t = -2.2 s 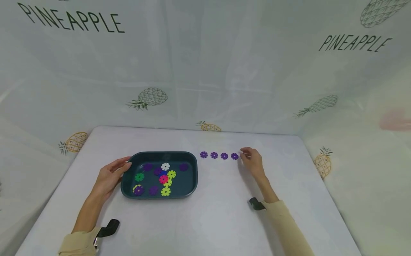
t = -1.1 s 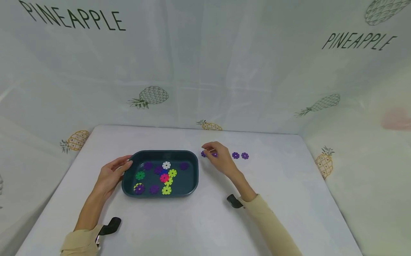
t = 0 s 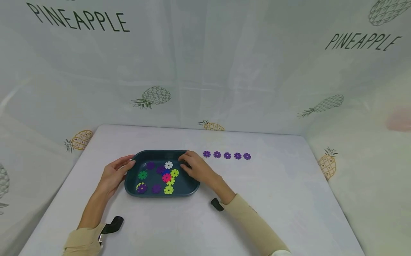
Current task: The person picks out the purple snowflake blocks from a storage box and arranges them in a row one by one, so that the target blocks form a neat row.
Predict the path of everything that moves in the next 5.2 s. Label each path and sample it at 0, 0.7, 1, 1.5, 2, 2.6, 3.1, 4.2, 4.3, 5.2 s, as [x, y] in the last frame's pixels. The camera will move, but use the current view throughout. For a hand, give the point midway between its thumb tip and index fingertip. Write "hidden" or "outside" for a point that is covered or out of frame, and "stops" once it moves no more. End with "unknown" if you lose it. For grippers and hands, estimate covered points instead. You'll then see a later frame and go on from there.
purple snowflake block: hidden hidden hidden [182, 167] [183, 166] [190, 159] [207, 148] [246, 150] [249, 151] [257, 157]
right hand: [179, 165] [181, 167] [181, 167] [179, 171] [180, 171] [188, 162] [206, 148] [249, 150] [253, 151] [261, 156]

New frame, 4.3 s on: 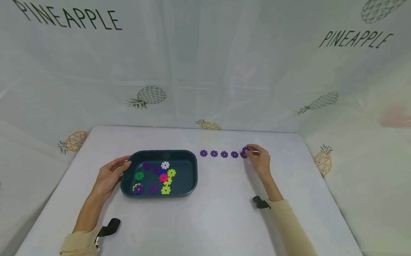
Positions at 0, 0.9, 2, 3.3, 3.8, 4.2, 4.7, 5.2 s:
purple snowflake block: [246, 150] [253, 155] stops
purple snowflake block: [158, 170] [158, 170] [158, 170] [158, 170] [158, 170] [158, 170] [159, 171] [167, 165]
right hand: [249, 149] [257, 154] [224, 150] [162, 164] [154, 169] [156, 171] [155, 174] [164, 165]

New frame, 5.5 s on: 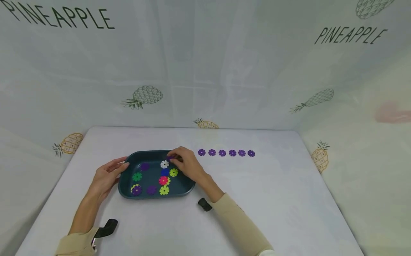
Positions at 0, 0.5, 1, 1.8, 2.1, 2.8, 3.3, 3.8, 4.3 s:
purple snowflake block: [171, 157] [190, 149] [213, 146] [246, 145] [256, 148] [261, 153] stops
right hand: [168, 160] [190, 150] [213, 147] [250, 146] [258, 148] [264, 153] [255, 149] [240, 149] [218, 150]

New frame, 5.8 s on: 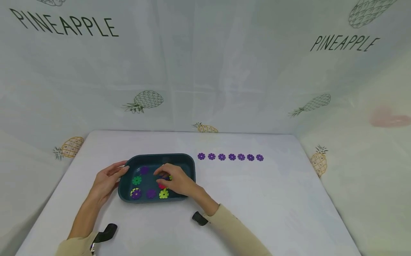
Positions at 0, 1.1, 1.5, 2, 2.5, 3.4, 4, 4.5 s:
purple snowflake block: [152, 193] [154, 191] [159, 187] [168, 181] [181, 167] [218, 152] [242, 152] [262, 154]
right hand: [154, 181] [150, 196] [154, 191] [164, 184] [177, 172] [217, 153] [244, 152] [264, 155]

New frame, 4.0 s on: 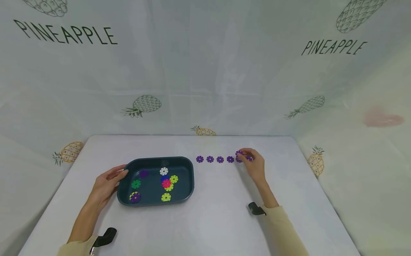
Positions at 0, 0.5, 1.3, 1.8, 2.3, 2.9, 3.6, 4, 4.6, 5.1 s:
purple snowflake block: [239, 154] [258, 156] [266, 159] stops
right hand: [241, 154] [261, 156] [271, 159] [269, 157] [259, 155] [242, 153] [214, 153] [196, 153] [169, 165] [147, 175]

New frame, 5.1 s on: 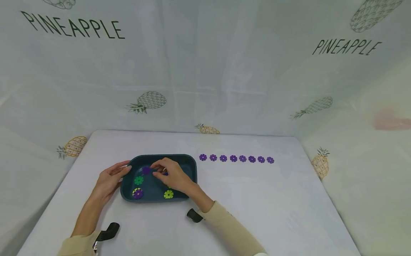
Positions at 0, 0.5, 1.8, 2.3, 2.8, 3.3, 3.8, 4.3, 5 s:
purple snowflake block: [138, 193] [138, 193] [143, 190] [149, 184] [164, 176] [177, 164] [198, 155] [216, 152] [240, 154]
right hand: [151, 173] [137, 185] [139, 192] [147, 186] [161, 177] [175, 166] [198, 155] [217, 153] [243, 154]

